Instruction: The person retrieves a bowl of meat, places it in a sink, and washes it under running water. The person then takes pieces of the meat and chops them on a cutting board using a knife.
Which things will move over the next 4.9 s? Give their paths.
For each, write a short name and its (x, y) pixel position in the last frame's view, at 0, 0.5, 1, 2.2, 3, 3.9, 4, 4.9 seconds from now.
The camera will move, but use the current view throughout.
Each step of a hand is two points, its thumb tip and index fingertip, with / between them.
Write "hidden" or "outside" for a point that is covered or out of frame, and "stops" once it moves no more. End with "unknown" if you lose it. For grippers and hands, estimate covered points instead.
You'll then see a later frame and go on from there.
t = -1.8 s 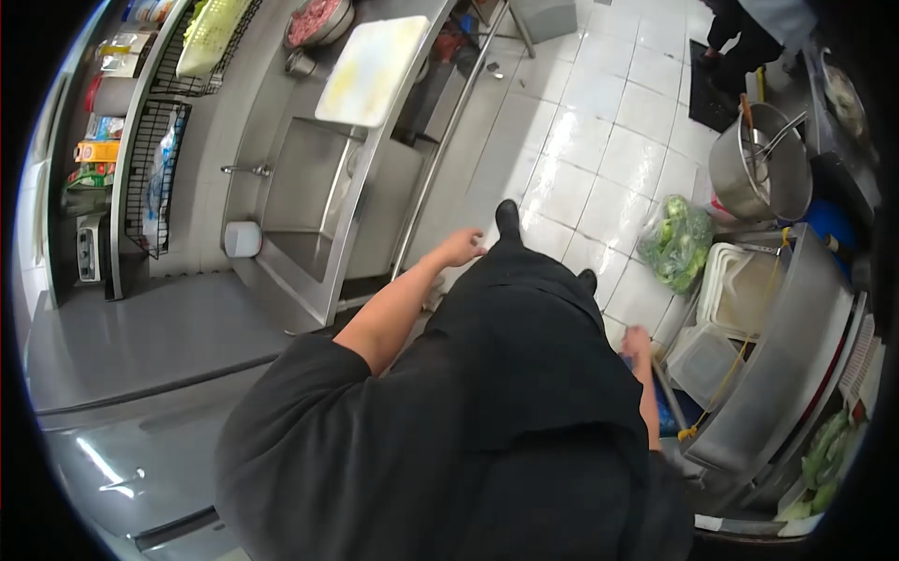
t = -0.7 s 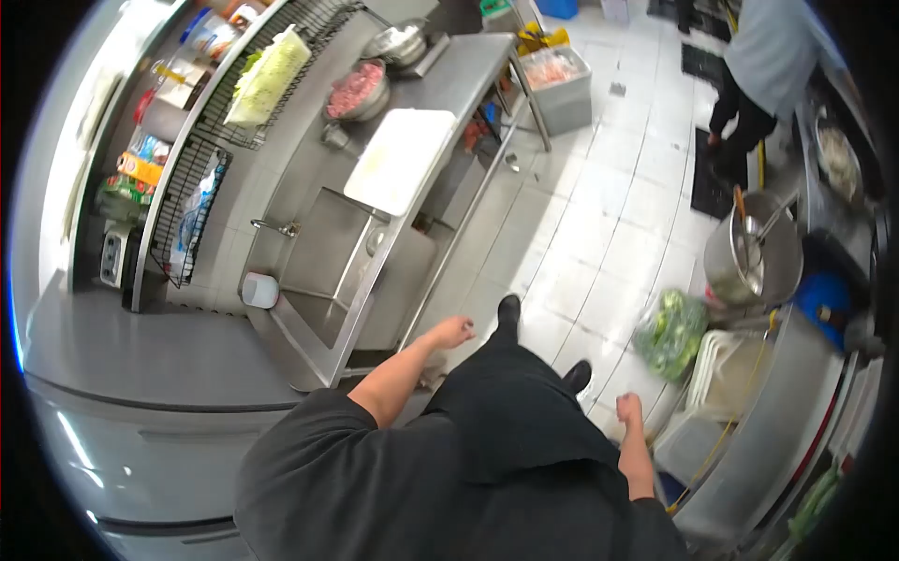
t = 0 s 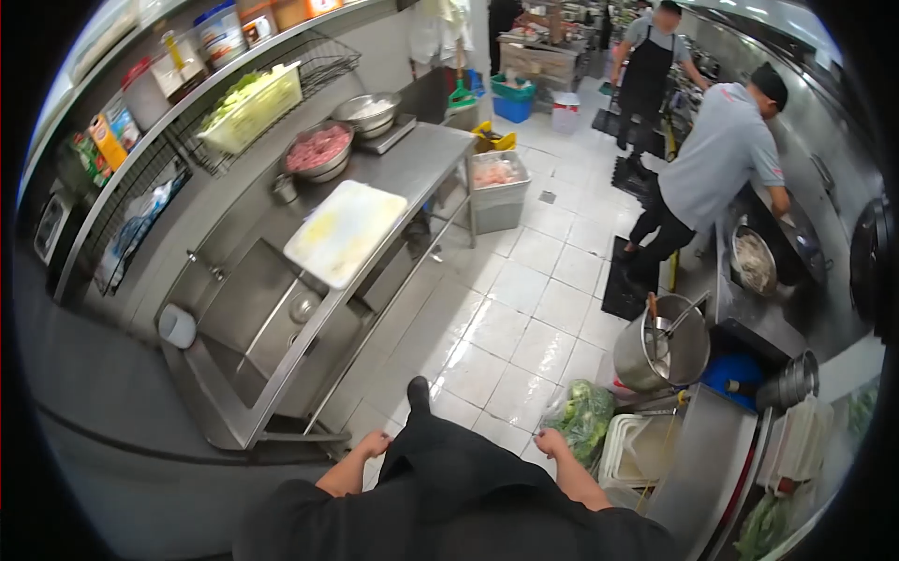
faucet handle: (216, 273) (216, 273) (216, 273) (216, 273) (216, 273) (217, 283) (212, 277) (228, 289)
left hand: (393, 439)/(389, 439) (393, 425)/(390, 424) (390, 422)/(387, 420) (383, 378)/(381, 378) (306, 283)/(307, 286) (221, 273)/(220, 273) (215, 264)/(216, 266) (232, 277)/(239, 281)
right hand: (535, 437)/(539, 439) (543, 490)/(550, 491) (536, 492)/(537, 493) (559, 442)/(562, 441) (507, 343)/(515, 340) (435, 319)/(443, 321) (427, 327)/(435, 330) (419, 325)/(425, 328)

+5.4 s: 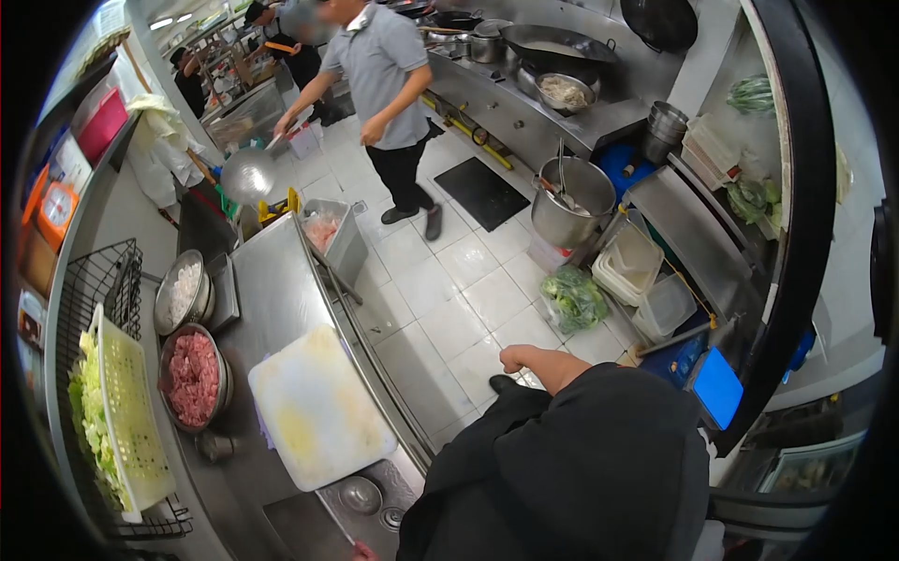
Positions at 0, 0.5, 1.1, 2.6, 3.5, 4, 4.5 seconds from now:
metal bowl of pale meat: (565, 93) (565, 93) (565, 93) (539, 115) (302, 439) outside (372, 533)
left hand: (344, 537)/(345, 536) (325, 497)/(318, 504) (495, 190)/(493, 196) (516, 121)/(511, 121) (336, 494)/(331, 501) outside (407, 550)/(412, 552)
right hand: (509, 370)/(510, 367) (521, 305)/(524, 306) (557, 151)/(557, 153) (576, 129)/(577, 131) (314, 366)/(313, 370) (361, 526)/(363, 523) (358, 499)/(359, 496)

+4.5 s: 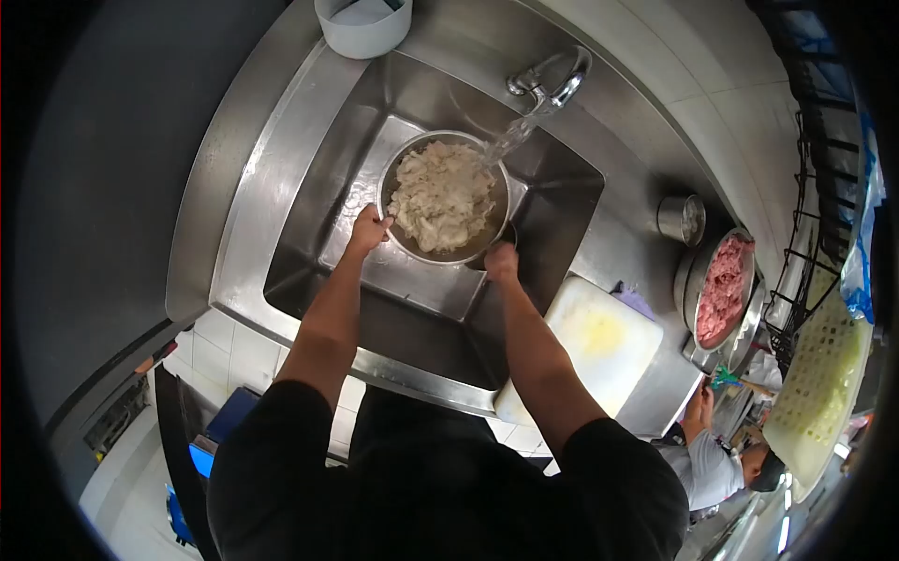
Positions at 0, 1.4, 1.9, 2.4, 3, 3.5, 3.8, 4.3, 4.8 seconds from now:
small steel bowl: (506, 236) (448, 258) (461, 206) stops
left hand: (394, 218)/(386, 217) (379, 173)/(378, 167) (450, 215)/(442, 184) (442, 204)/(439, 188) (498, 137)/(489, 133) (409, 279)/(412, 252) (409, 366)/(393, 335) (320, 404)/(311, 395) (291, 466)/(293, 463)
right hand: (487, 245)/(487, 246) (487, 251)/(480, 277) (472, 269)/(462, 257) (469, 354)/(464, 351) (496, 393)/(490, 385) (499, 399)/(497, 383) (456, 409)/(454, 391) (418, 394)/(421, 382) (455, 335)/(456, 327)

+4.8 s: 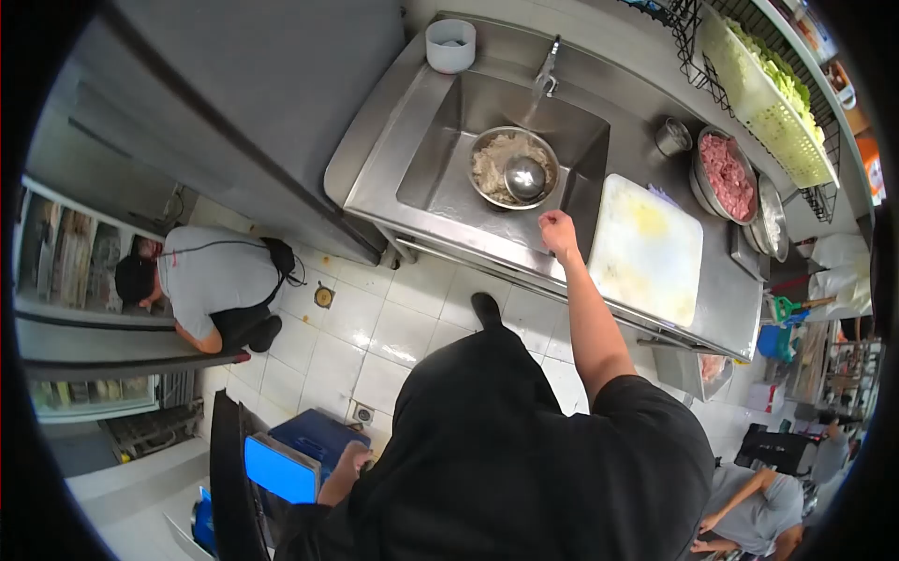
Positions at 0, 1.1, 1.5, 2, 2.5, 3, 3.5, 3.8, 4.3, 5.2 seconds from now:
small steel bowl: (524, 178) (503, 168) (509, 160) (507, 168) stops
left hand: (369, 447)/(371, 448) (402, 444)/(404, 445) (371, 383)/(367, 383) (406, 411)/(404, 411) (373, 361)/(367, 366) (333, 310)/(333, 318) (139, 184)/(129, 204) (135, 152)/(123, 171) (126, 147)/(108, 158) (118, 145)/(109, 158)
right hand: (541, 218)/(541, 218) (508, 167)/(530, 161) (501, 166)/(525, 149) (521, 157)/(534, 149) (536, 125)/(527, 128) (488, 188)/(493, 189) (483, 238)/(494, 237) (549, 284)/(561, 284) (447, 211)/(461, 201) (408, 247)/(436, 227)

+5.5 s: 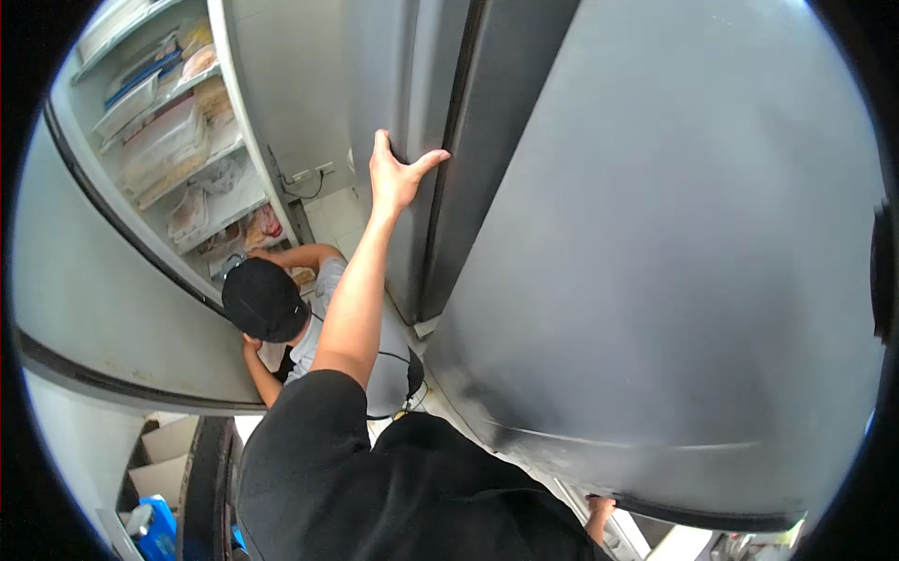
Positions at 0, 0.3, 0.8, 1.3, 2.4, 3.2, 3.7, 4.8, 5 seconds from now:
left hand: (445, 154)/(400, 141) (440, 170)/(382, 151) (455, 378)/(450, 371) (598, 529)/(596, 524) (657, 453)/(658, 452) (621, 498)/(620, 498) (692, 422)/(691, 421) (637, 502)/(634, 497) (635, 507)/(632, 504)
right hand: (584, 496)/(602, 493) (585, 490)/(600, 486) (589, 509)/(614, 500) outside outside outside outside unknown

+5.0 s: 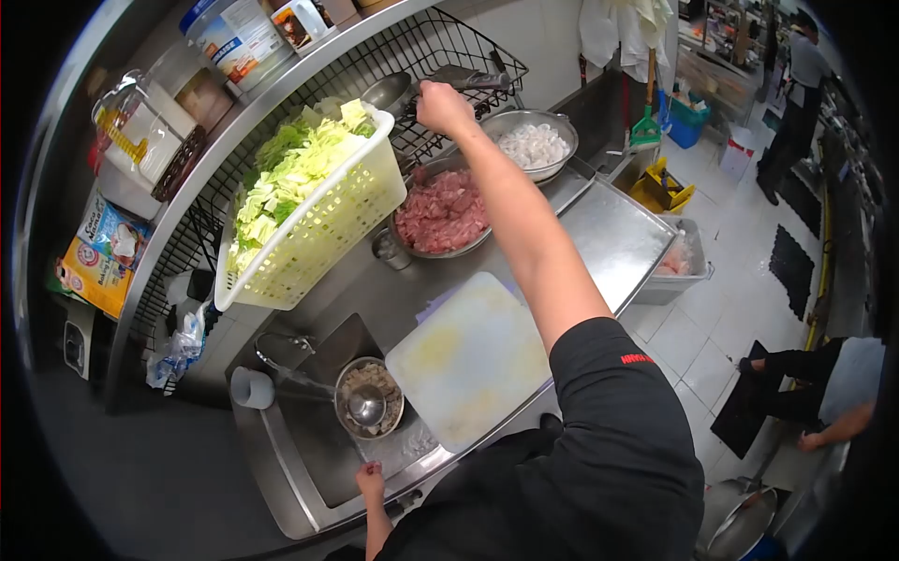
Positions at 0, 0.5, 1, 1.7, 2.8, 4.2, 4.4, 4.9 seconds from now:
wooden-handled cleaver: (466, 80) (478, 100) (492, 127) (462, 373) (455, 385) stops
left hand: (377, 462)/(376, 464) (387, 445)/(384, 447) (410, 442)/(409, 442) (362, 409)/(366, 407) (486, 364)/(483, 343) (541, 325)/(536, 309) (538, 326)/(537, 309) (510, 317)/(511, 310)
right hand: (421, 99)/(421, 94) (383, 146)/(392, 141) (472, 123)/(464, 106) (486, 405)/(485, 387) (580, 409)/(582, 405) (534, 307)/(535, 302) (561, 336)/(556, 331) (706, 398)/(709, 384)

